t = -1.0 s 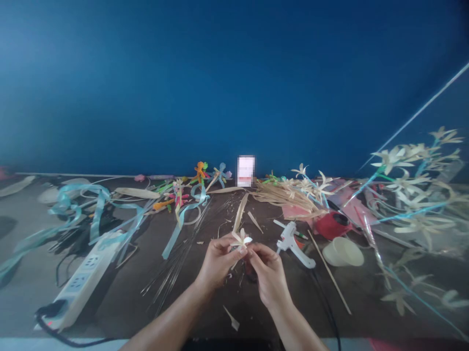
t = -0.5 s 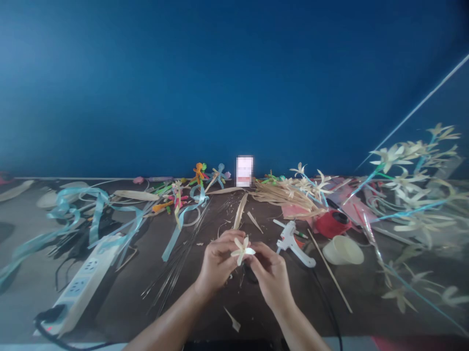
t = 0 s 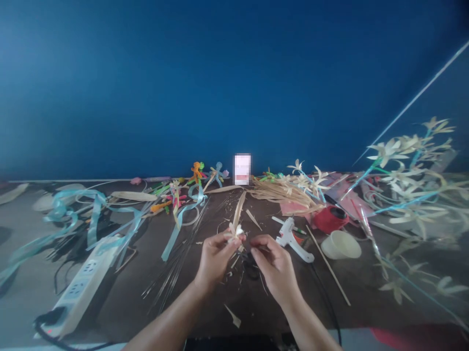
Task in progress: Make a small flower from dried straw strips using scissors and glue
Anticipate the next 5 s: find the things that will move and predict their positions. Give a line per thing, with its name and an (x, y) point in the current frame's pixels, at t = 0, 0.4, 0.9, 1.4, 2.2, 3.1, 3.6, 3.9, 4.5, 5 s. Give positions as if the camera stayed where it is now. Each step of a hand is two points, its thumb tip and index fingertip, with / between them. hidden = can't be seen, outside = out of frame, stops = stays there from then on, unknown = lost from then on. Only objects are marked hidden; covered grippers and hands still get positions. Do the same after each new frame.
small pale straw flower: (237, 234) (220, 222) (202, 210) (196, 208) (218, 226) (221, 224) (222, 225) (224, 225) (226, 226) (230, 229)
left hand: (240, 242)/(243, 241) (226, 229)/(227, 228) (209, 218)/(208, 217) (202, 217)/(199, 216) (223, 235)/(222, 238) (224, 230)/(227, 230) (226, 232)/(231, 231) (228, 232)/(233, 232) (230, 234)/(234, 234) (234, 238)/(234, 240)
right hand: (254, 250)/(251, 247) (265, 241)/(262, 239) (259, 275)/(257, 270) (254, 289)/(248, 287) (260, 264)/(254, 266) (249, 246)/(240, 242) (243, 245)/(234, 242) (244, 245)/(236, 244) (245, 246)/(237, 245) (243, 246)/(241, 246)

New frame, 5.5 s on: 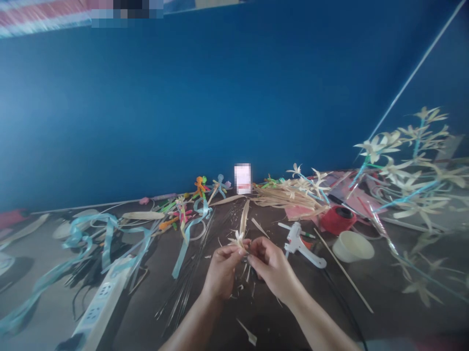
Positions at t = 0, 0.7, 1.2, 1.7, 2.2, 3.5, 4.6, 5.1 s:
small pale straw flower: (239, 241) (231, 232) (237, 235) (236, 238) stops
white hot glue gun: (295, 241) (295, 238) (294, 234) (281, 263) (276, 264) (269, 269) (271, 267) (277, 263)
left hand: (245, 250)/(245, 250) (237, 241)/(239, 241) (239, 241)/(244, 243) (239, 242)/(243, 247) (239, 243)/(243, 250) stops
right hand: (248, 254)/(253, 255) (292, 250)/(291, 239) (304, 249)/(301, 239) (286, 279)/(274, 277) (281, 280)/(273, 284) (275, 289)/(271, 273) (278, 285)/(275, 273) (286, 282)/(281, 277)

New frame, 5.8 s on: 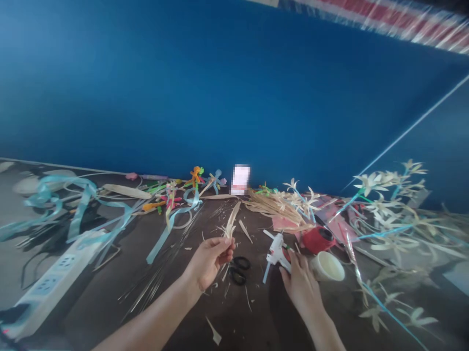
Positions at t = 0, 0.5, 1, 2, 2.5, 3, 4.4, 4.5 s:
small pale straw flower: (228, 234) (220, 229) (217, 229) (226, 232) (227, 233) (228, 235) (232, 245) (233, 246)
left hand: (232, 241)/(234, 243) (224, 238)/(227, 240) (222, 239)/(222, 237) (229, 239)/(231, 240) (229, 244)/(229, 246) (230, 245)/(228, 247) (231, 249)/(233, 250) (232, 249)/(234, 250)
right hand: (285, 265)/(286, 251) (225, 255)/(221, 255) (221, 247)/(217, 260) (235, 250)/(238, 260) (235, 256)/(240, 261) (235, 256)/(239, 262) (236, 252)/(235, 244) (237, 252)/(235, 248)

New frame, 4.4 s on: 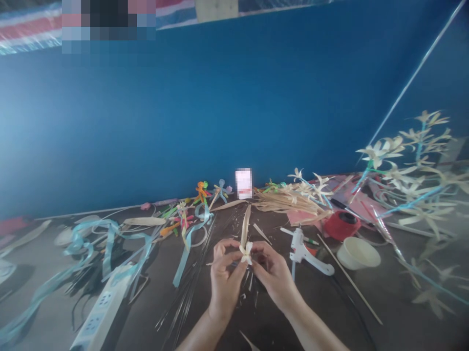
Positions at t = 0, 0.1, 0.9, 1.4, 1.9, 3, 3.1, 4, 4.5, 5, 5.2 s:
small pale straw flower: (246, 253) (247, 255) (251, 256) (250, 254) (252, 254) (250, 253) (253, 254) (251, 263) (249, 263) (249, 262) (239, 247)
left hand: (246, 258)/(249, 258) (247, 258)/(250, 259) (252, 264)/(253, 260) (251, 261)/(254, 265) (251, 261)/(253, 262) (248, 258)/(250, 255) (251, 261)/(252, 259) (253, 267)/(253, 267) (253, 266)/(253, 266) (251, 265)/(250, 264) (246, 256)/(246, 257)
right hand: (251, 260)/(249, 252) (252, 260)/(250, 256) (257, 264)/(256, 267) (258, 262)/(255, 256) (256, 257)/(255, 259) (259, 263)/(260, 255) (258, 262)/(258, 260) (258, 268)/(255, 256) (257, 270)/(251, 264) (258, 272)/(253, 257) (258, 267)/(254, 260)

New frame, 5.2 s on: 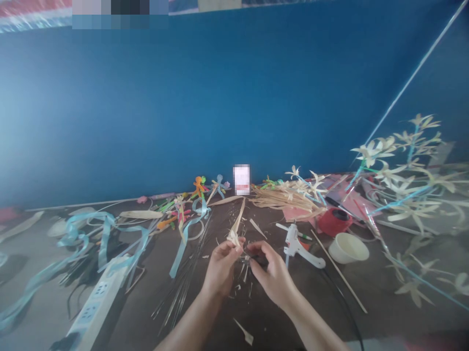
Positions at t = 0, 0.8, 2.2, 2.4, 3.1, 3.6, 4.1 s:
small pale straw flower: (235, 240) (250, 235) (247, 246) (249, 254) (251, 259) (252, 256) (250, 261)
left hand: (241, 249)/(241, 250) (231, 247)/(233, 243) (252, 257)/(255, 258) (249, 259)/(254, 261) (250, 262)/(256, 264) (250, 262)/(253, 256) (245, 261)/(253, 257)
right hand: (253, 259)/(250, 252) (254, 246)/(254, 255) (252, 256)/(252, 262) (251, 259)/(250, 256) (255, 263)/(252, 263) (254, 260)/(254, 264) (259, 253)/(255, 252)

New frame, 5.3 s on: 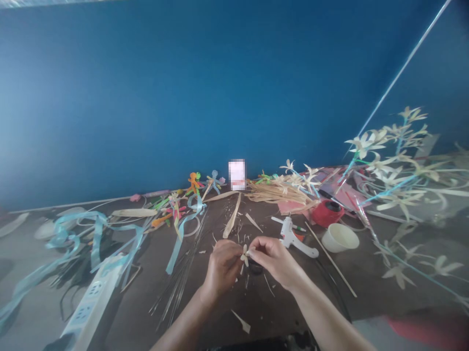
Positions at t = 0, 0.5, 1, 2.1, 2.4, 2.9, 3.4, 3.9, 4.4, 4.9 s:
small pale straw flower: (245, 255) (246, 257) (243, 254) (248, 260) (247, 262) (249, 264) (250, 265) (242, 253) (241, 253) (243, 258)
left hand: (243, 258)/(248, 255) (248, 261)/(250, 261) (246, 257)/(247, 260) (250, 263)/(251, 264) (250, 263)/(251, 263) (247, 262)/(250, 265) (248, 263)/(252, 266) (241, 255)/(243, 257) (245, 258)/(245, 260) (248, 263)/(246, 267)
right hand: (250, 251)/(252, 258) (250, 248)/(253, 258) (249, 250)/(251, 261) (249, 252)/(255, 261) (250, 250)/(252, 260) (248, 252)/(252, 263) (247, 247)/(252, 263) (251, 251)/(247, 270) (244, 257)/(241, 271) (249, 253)/(252, 270)

